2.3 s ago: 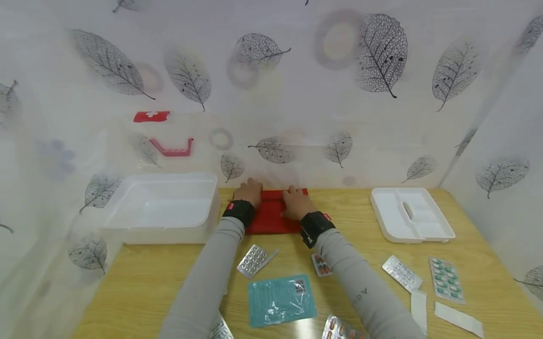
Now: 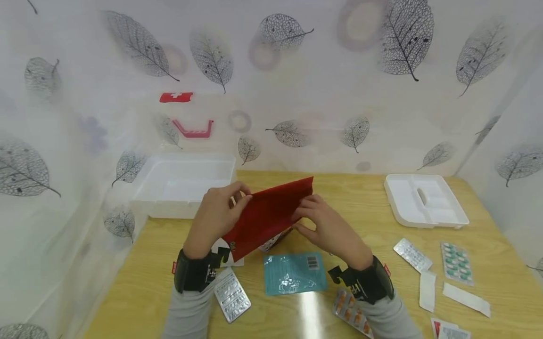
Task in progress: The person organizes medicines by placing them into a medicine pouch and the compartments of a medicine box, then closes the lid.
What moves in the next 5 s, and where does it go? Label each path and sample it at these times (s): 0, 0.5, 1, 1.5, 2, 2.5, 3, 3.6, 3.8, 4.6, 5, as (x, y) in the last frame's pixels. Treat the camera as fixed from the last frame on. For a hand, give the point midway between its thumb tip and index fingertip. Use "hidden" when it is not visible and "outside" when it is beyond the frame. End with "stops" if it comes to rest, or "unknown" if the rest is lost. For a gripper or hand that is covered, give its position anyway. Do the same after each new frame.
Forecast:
red zip pouch: (267, 215) (256, 208) (248, 203) (251, 207) (253, 207) (254, 208) (258, 214) stops
thin metal tweezers: (281, 240) (281, 240) (277, 241) (277, 246) (279, 246) (288, 238) (278, 236) (266, 234) (266, 234) (264, 232) (262, 231)
left hand: (251, 198) (234, 190) (223, 186) (227, 189) (230, 190) (233, 192) (240, 197) stops
right hand: (292, 227) (305, 207) (285, 236) (284, 243) (287, 241) (291, 238) (282, 221) (275, 230) (274, 231) (275, 232) (281, 224)

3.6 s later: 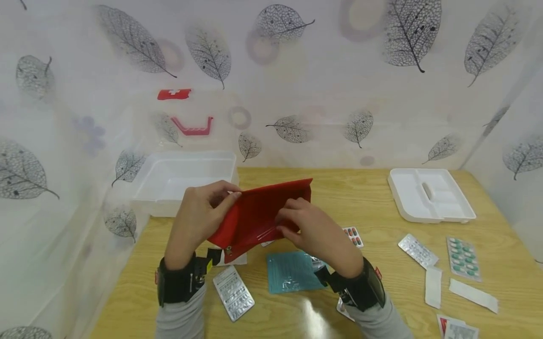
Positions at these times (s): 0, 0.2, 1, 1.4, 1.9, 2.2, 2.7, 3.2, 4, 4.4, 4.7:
blister pack of orange capsules: (346, 310) (346, 310) (346, 310) (346, 310) (346, 310) (346, 310) (359, 315) (359, 312) (319, 288) (274, 251) (264, 246)
right hand: (277, 230) (277, 231) (277, 232) (283, 224) (327, 251) (350, 283) (360, 313) (360, 306) (324, 249) (285, 230) (274, 235)

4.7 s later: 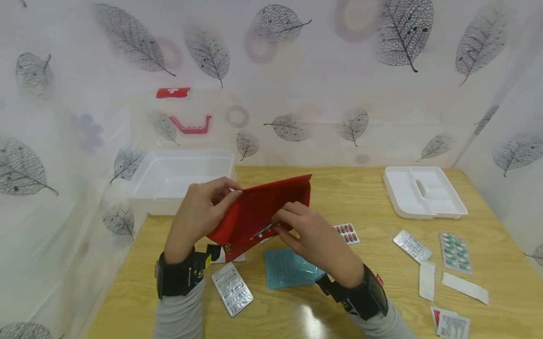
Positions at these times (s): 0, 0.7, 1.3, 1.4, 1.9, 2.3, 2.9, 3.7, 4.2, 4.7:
blister pack of orange capsules: (266, 230) (276, 227) (278, 228) (278, 229) (275, 230) (278, 232) (279, 230) hidden hidden hidden
blister pack of red capsules: (345, 234) (345, 234) (345, 234) (345, 234) (339, 236) (342, 237) (337, 222) (292, 227) (274, 232) (273, 239)
right hand: (273, 230) (291, 219) (343, 218) (342, 220) (338, 234) (340, 236) (333, 223) (288, 225) (277, 233) (280, 232)

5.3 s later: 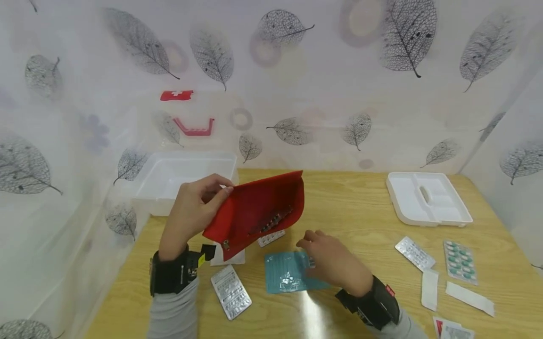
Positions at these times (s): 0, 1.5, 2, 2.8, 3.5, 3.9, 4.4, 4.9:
teal sachet: (296, 271) (282, 273) (274, 224) (264, 231) (264, 215) stops
right hand: (302, 263) (293, 266) (295, 222) (277, 221) (250, 277) (232, 288) (235, 288) (235, 284)

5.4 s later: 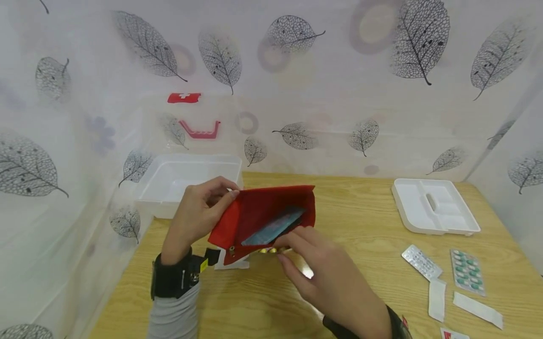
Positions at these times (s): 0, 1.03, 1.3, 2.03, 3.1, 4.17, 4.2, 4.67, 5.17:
teal sachet: (273, 228) (275, 243) (286, 224) (287, 221) (289, 224) hidden hidden (279, 244) (289, 228)
silver blister pack of red-yellow capsules: (270, 250) (261, 239) (265, 228) (264, 226) (266, 228) (257, 237) (257, 237) (262, 243) (271, 233)
small silver blister pack of tablets: (273, 245) (273, 245) (273, 245) hidden (276, 264) (273, 238) (273, 239) (262, 232) (264, 226)
right hand: (274, 255) (280, 242) (273, 285) unknown

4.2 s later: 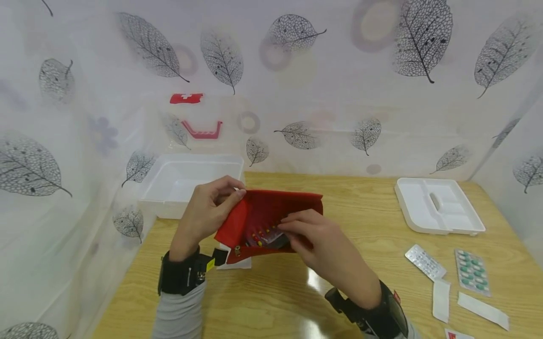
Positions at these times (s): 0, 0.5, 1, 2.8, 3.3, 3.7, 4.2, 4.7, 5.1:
red zip pouch: (269, 223) (267, 224) (267, 220) (268, 218) (268, 220) (270, 224) (274, 232) (278, 232) (284, 230)
teal sachet: hidden (281, 243) (291, 227) (290, 226) (291, 227) (295, 233) (288, 252) (286, 255) hidden
silver blister pack of red-yellow capsules: (259, 236) (264, 243) (273, 232) (273, 230) (274, 232) (275, 236) (269, 251) hidden hidden
small silver blister pack of tablets: (275, 238) (264, 231) (266, 225) (266, 223) (267, 224) (269, 229) hidden hidden hidden
white gauze packet: (236, 264) (236, 264) (236, 264) (231, 268) (246, 308) (278, 280) (280, 234) (279, 240) (282, 239)
left hand: (244, 193) (244, 194) (242, 191) (240, 189) (242, 190) (245, 194) (252, 198) (258, 199) (262, 198)
right hand: (283, 233) (273, 236) (262, 286) (235, 267) (246, 312) (280, 279) (291, 234) (287, 235) (274, 247)

